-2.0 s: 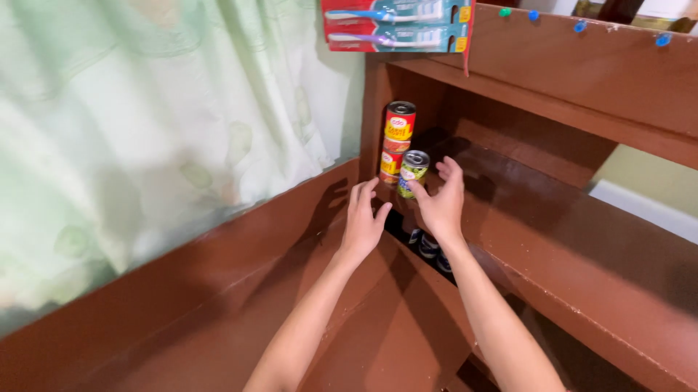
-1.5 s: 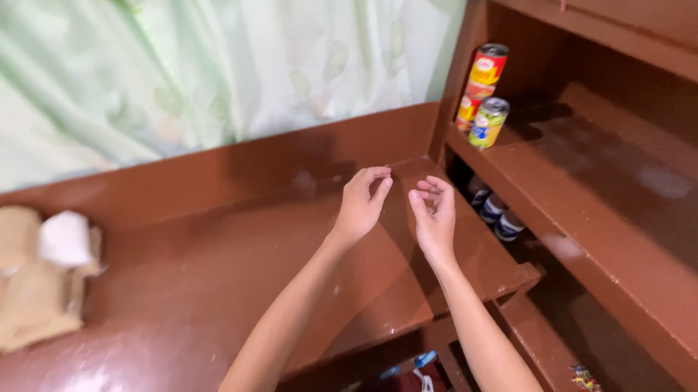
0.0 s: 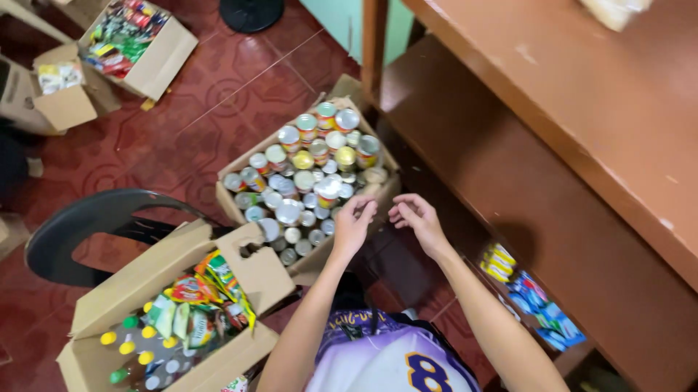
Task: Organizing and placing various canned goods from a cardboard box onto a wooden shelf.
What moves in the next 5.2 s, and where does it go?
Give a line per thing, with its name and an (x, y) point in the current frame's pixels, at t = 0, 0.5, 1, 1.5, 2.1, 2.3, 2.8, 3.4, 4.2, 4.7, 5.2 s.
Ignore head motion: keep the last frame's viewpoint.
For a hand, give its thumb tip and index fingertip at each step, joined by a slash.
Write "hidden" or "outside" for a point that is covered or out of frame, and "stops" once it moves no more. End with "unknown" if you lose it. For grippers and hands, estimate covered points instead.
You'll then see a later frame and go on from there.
red and yellow CDO can: (260, 163) (260, 163) (260, 163) (260, 163) (264, 164) (264, 163) (259, 151) (262, 131) (382, 126) (690, 251) outside
left hand: (372, 203)/(373, 200) (327, 195)/(325, 191) (306, 187)/(304, 183) (296, 190)/(282, 183) (298, 194)/(276, 180) (298, 193)/(276, 179) (288, 184)/(273, 168) (288, 165)/(279, 152) (389, 150)/(393, 122) (584, 244)/(621, 209) outside
right hand: (401, 205)/(395, 201) (355, 184)/(353, 187) (332, 179)/(332, 181) (299, 184)/(296, 175) (292, 186)/(280, 161) (291, 184)/(280, 163) (284, 172)/(281, 153) (299, 143)/(296, 137) (408, 139)/(406, 125) (628, 243)/(633, 225) outside

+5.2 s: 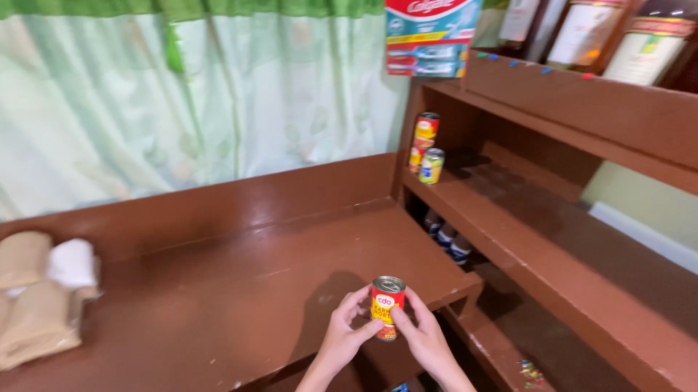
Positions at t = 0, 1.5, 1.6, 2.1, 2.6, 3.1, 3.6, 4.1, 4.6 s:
red and yellow CDO can: (387, 308) (442, 184) (443, 172) (438, 142) (436, 139) (434, 137) (435, 137) (435, 138) (423, 136)
left hand: (383, 323)/(376, 286) (431, 192)/(428, 172) (432, 189)/(428, 165) (432, 191)/(426, 163) (434, 189)/(426, 159) (433, 188)/(426, 159) (434, 189)/(426, 159) (433, 192)/(426, 160) (420, 204)/(413, 179)
right hand: (394, 309)/(393, 286) (442, 201)/(461, 182) (443, 189)/(462, 170) (439, 156)/(460, 141) (436, 155)/(451, 148) (434, 156)/(450, 146) (432, 164)/(449, 150) (431, 169)/(454, 153) (432, 200)/(444, 191)

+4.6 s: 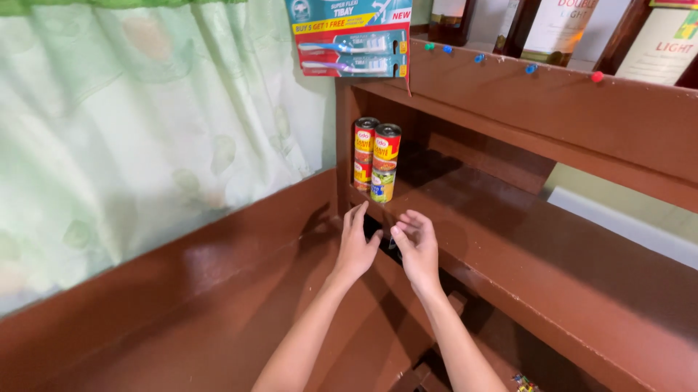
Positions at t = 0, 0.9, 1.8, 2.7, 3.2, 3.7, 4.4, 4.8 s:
left hand: (379, 232)/(364, 201) outside outside outside outside outside outside outside
right hand: (395, 229)/(406, 212) outside outside outside outside outside outside outside

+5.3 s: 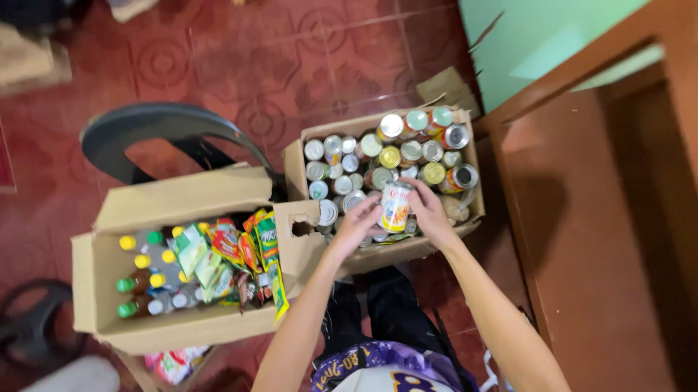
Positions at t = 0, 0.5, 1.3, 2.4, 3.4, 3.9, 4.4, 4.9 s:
white and yellow Century tuna can: (395, 207) (489, 253) outside outside outside outside outside outside
left hand: (379, 208)/(382, 196) (461, 221)/(482, 212) outside outside outside outside outside outside
right hand: (409, 192)/(400, 181) (486, 252)/(491, 230) outside outside outside outside outside outside

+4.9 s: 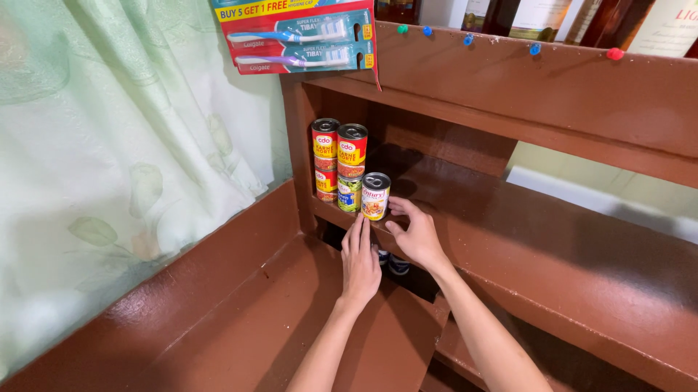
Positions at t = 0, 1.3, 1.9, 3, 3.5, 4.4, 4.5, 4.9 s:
left hand: (375, 248)/(366, 219) outside/(306, 373) outside unknown
right hand: (387, 224)/(388, 197) (315, 360)/(310, 338) outside unknown

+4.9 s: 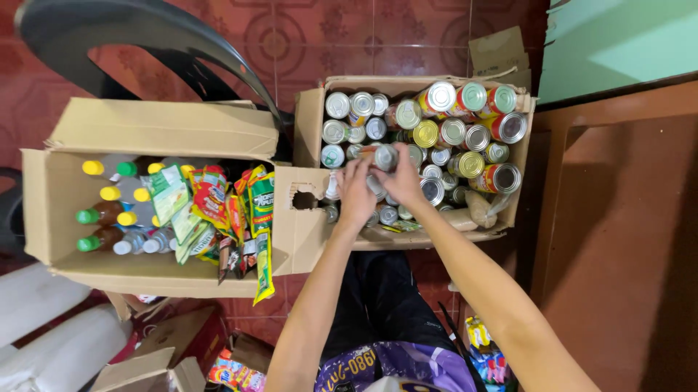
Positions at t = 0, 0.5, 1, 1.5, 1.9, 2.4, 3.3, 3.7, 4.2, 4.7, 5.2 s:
red Hunt's pork and beans can: (378, 157) (428, 191) (557, 296) outside outside outside outside outside outside outside outside
left hand: (363, 189)/(372, 156) (411, 218)/(399, 174) (495, 266)/(514, 240) outside outside outside outside outside outside outside outside
right hand: (373, 170)/(391, 145) (433, 181)/(439, 164) (557, 277)/(542, 241) outside outside outside outside outside outside outside outside

